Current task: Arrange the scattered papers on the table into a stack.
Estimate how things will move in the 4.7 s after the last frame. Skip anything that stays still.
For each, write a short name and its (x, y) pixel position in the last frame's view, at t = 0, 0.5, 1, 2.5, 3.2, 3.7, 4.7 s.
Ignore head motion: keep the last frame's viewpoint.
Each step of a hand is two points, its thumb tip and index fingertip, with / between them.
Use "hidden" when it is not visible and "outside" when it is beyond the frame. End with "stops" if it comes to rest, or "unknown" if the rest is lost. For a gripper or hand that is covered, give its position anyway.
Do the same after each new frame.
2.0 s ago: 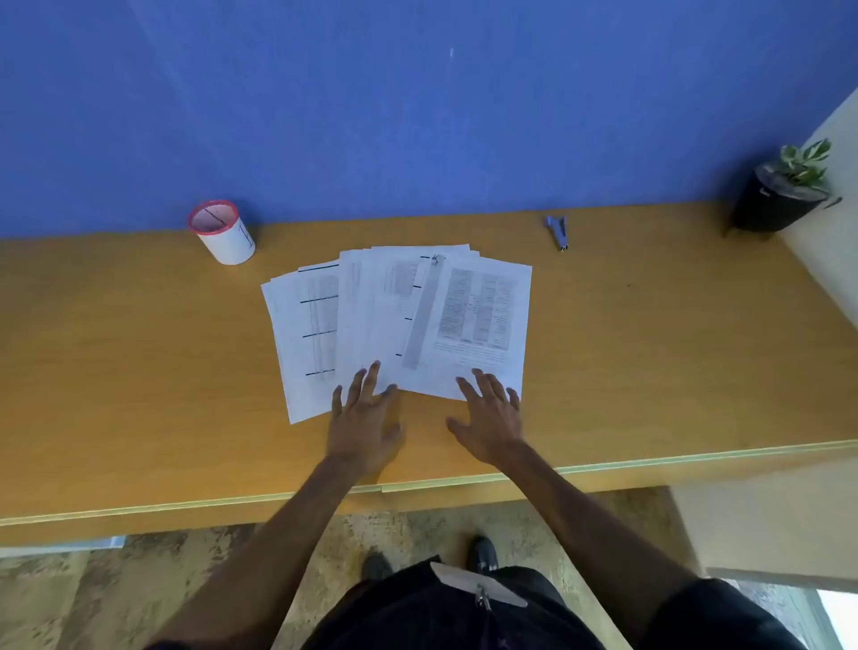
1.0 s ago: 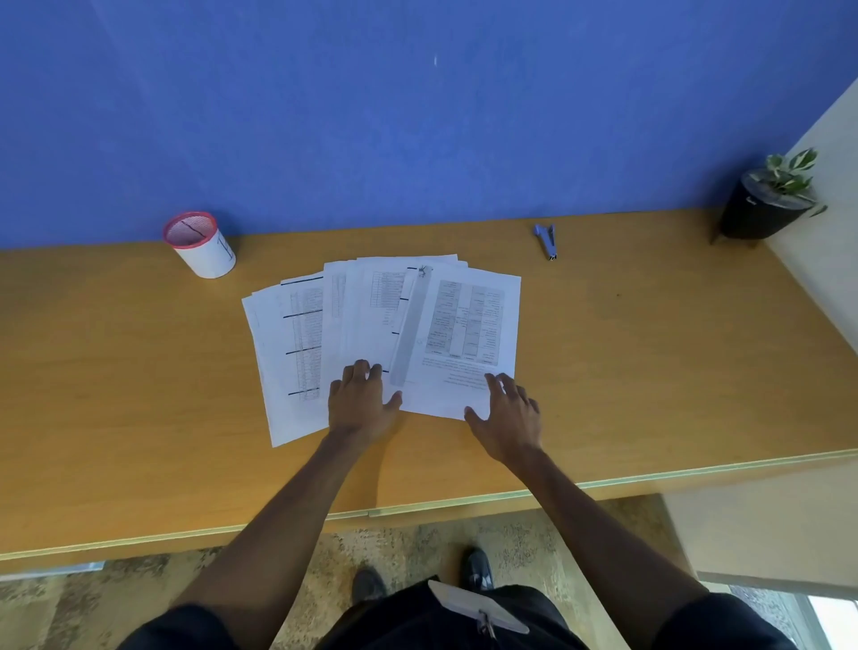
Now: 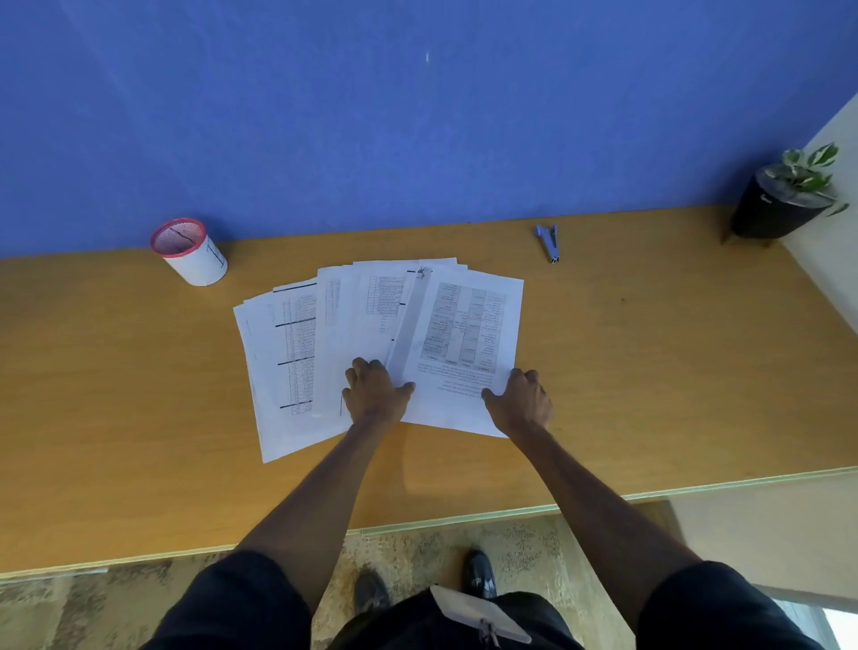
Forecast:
stack of printed white papers: (457, 346) (458, 345) (463, 309) (508, 316) (462, 304) (466, 301) (422, 292)
left hand: (413, 384)/(381, 373) (411, 371)/(401, 354) (398, 359)/(396, 327) (376, 372)/(357, 357) (399, 340)/(400, 296) (391, 369)/(399, 314) (368, 317)/(362, 303)
right hand: (488, 392)/(509, 383) (489, 397)/(510, 383) (494, 338)/(486, 342) (543, 343)/(537, 337) (506, 326)/(501, 311) (510, 328)/(523, 307) (455, 333)/(464, 304)

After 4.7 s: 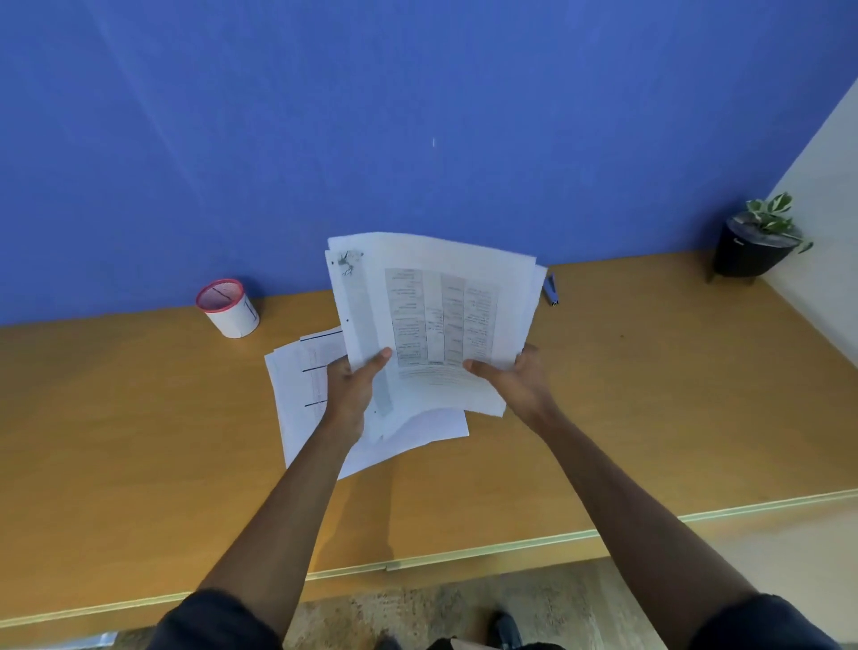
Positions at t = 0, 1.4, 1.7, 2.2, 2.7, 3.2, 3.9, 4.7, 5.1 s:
stack of printed white papers: (437, 330) (448, 371) (449, 373) (444, 352) (501, 318) (520, 327) (508, 329) stops
left hand: (391, 352)/(386, 340) (418, 377)/(410, 363) (419, 383)/(412, 372) (406, 349)/(407, 341) (361, 405)/(345, 415) (375, 418)/(342, 421) (335, 433)/(293, 433) (336, 429)/(311, 430) (346, 428)/(323, 417)
right hand: (468, 364)/(475, 338) (476, 366)/(479, 356) (478, 380)/(477, 369) (502, 374)/(490, 368) (548, 354)/(537, 346) (565, 362)/(554, 361) (554, 359)/(544, 356) (551, 363)/(542, 358) (548, 363)/(539, 359)

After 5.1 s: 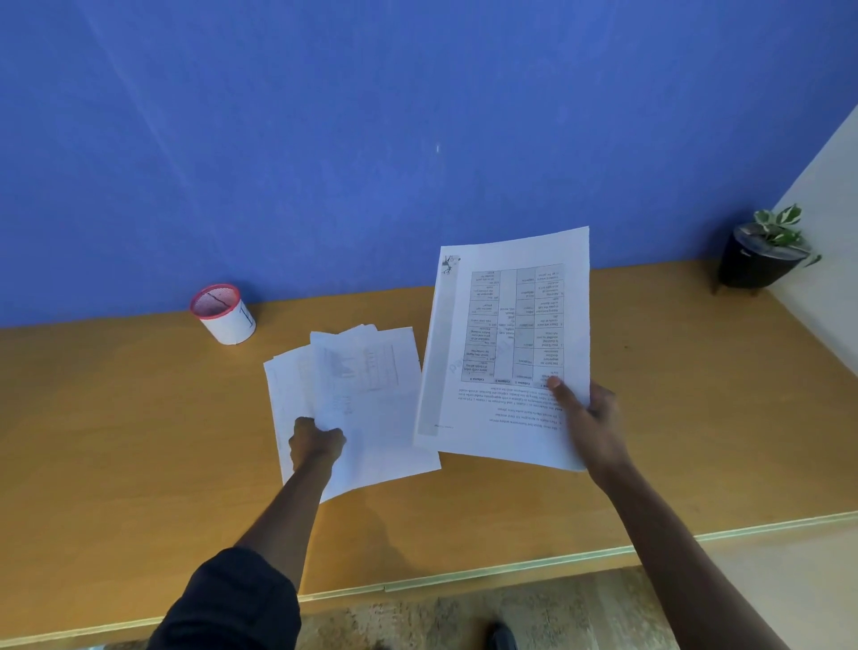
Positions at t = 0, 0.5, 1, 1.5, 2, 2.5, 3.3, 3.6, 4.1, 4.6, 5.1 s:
stack of printed white papers: (507, 347) (453, 354) (457, 355) (453, 358) (454, 373) (450, 385) (435, 367) (438, 367) (473, 350) stops
left hand: (344, 441)/(320, 430) (396, 401)/(390, 374) (400, 399)/(412, 369) (389, 384)/(405, 346) (409, 371)/(417, 363) (418, 362)/(414, 344) (406, 367)/(402, 353) (386, 348)/(392, 348) (328, 445)/(288, 454) (337, 453)/(278, 451) (341, 432)/(329, 422)
right hand: (555, 381)/(545, 377) (505, 375)/(495, 363) (507, 379)/(514, 359) (510, 387)/(508, 363) (484, 404)/(490, 381) (477, 365)/(486, 345) (491, 401)/(483, 397) (491, 396)/(480, 388) (516, 385)/(510, 373) (523, 384)/(517, 372) (519, 379)/(513, 369)

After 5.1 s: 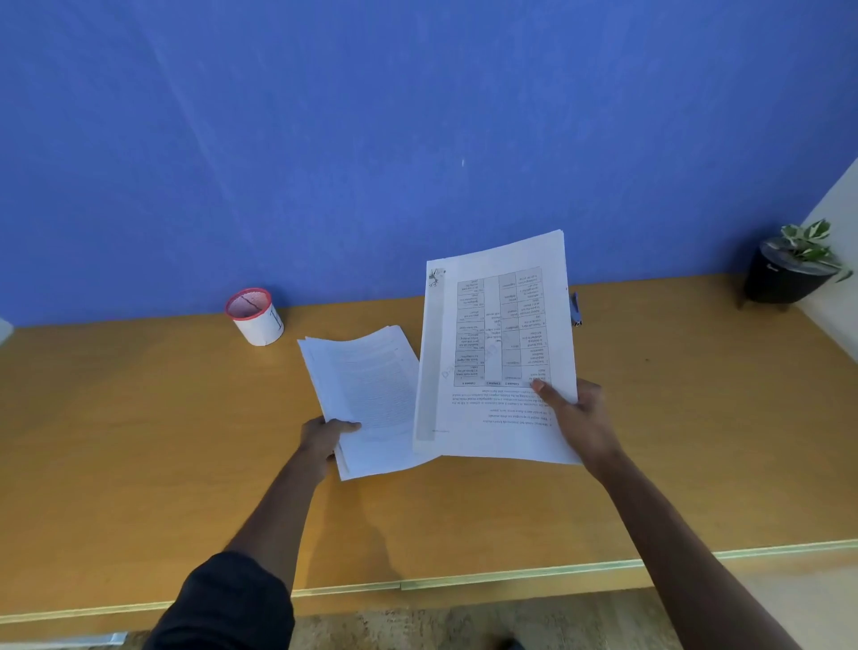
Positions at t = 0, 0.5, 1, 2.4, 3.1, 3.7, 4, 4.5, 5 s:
stack of printed white papers: (496, 350) (478, 358) (470, 349) (461, 377) (462, 381) (466, 380) (466, 384) (429, 349) (421, 335)
left hand: (363, 431)/(351, 421) (387, 419)/(389, 397) (410, 403)/(421, 376) (417, 368)/(416, 353) (432, 357)/(423, 344) (442, 361)/(436, 346) (438, 369)/(435, 352) (397, 346)/(389, 330) (381, 342)/(371, 322)
right hand: (538, 383)/(532, 373) (521, 385)/(517, 370) (521, 369)/(526, 350) (501, 370)/(503, 351) (492, 356)/(505, 344) (494, 351)/(503, 342) (493, 366)/(498, 359) (504, 387)/(504, 384) (479, 390)/(481, 370)

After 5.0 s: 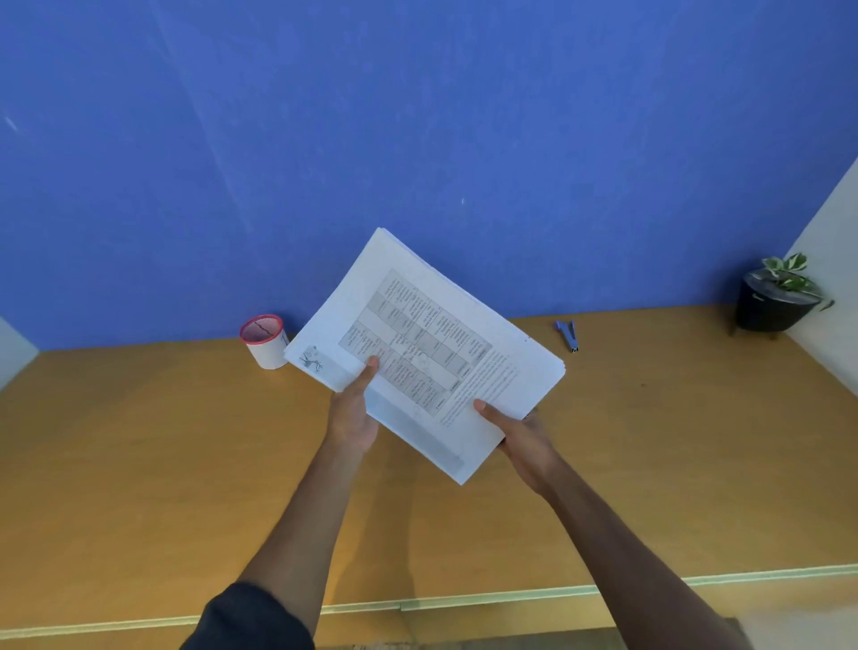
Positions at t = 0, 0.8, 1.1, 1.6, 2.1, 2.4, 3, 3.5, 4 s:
stack of printed white papers: (422, 355) (432, 386) (429, 389) (441, 401) (448, 407) (448, 406) (459, 390) (459, 359) (457, 364)
left hand: (385, 362)/(376, 343) (376, 380)/(379, 361) (377, 391)/(376, 383) (392, 413)/(391, 407) (397, 415)/(395, 406) (385, 395)/(386, 393) (417, 337)/(421, 335) (398, 357)/(410, 340) (426, 364)/(429, 341)
right hand: (476, 407)/(478, 389) (502, 394)/(499, 390) (494, 408)/(493, 413) (495, 425)/(498, 421) (499, 421)/(502, 415) (515, 394)/(520, 392) (465, 364)/(467, 360) (504, 344)/(497, 338) (501, 349)/(497, 344)

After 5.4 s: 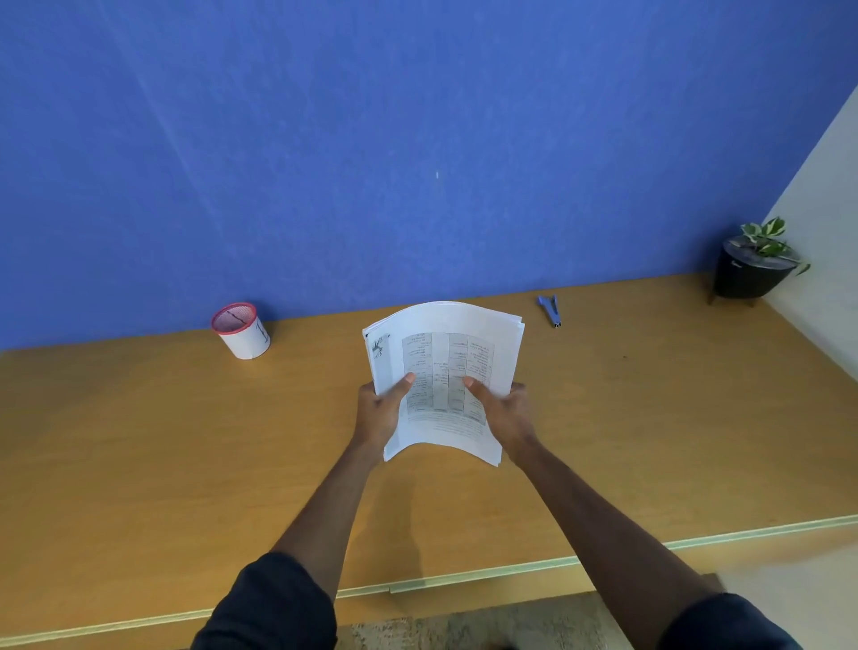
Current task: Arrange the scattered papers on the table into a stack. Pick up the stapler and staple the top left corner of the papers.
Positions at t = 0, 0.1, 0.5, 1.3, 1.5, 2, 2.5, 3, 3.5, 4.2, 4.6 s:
stack of printed white papers: (442, 378) (444, 378) (438, 371) (439, 352) (436, 352) (441, 359) (454, 364) (461, 379) (458, 389) stops
small blue stapler: (550, 310) (550, 310) (550, 310) (550, 310) (550, 310) (550, 310) (550, 310) (549, 305) (548, 303) (557, 271) (520, 245)
left hand: (414, 376)/(414, 371) (413, 375)/(414, 370) (408, 359)/(404, 350) (407, 384)/(408, 370) (404, 383)/(407, 369) (411, 388)/(414, 376) (425, 396)/(430, 379) (432, 410)/(438, 396) (431, 420)/(437, 408) (427, 415)/(435, 404) (434, 412)/(439, 400)
right hand: (467, 379)/(468, 375) (468, 381)/(470, 376) (484, 387)/(476, 381) (500, 350)/(494, 359) (524, 340)/(521, 347) (545, 325)/(559, 322) (546, 311)/(562, 309) (546, 315)/(563, 316) (545, 304)/(562, 307) (561, 258)/(550, 270) (482, 266)/(519, 262)

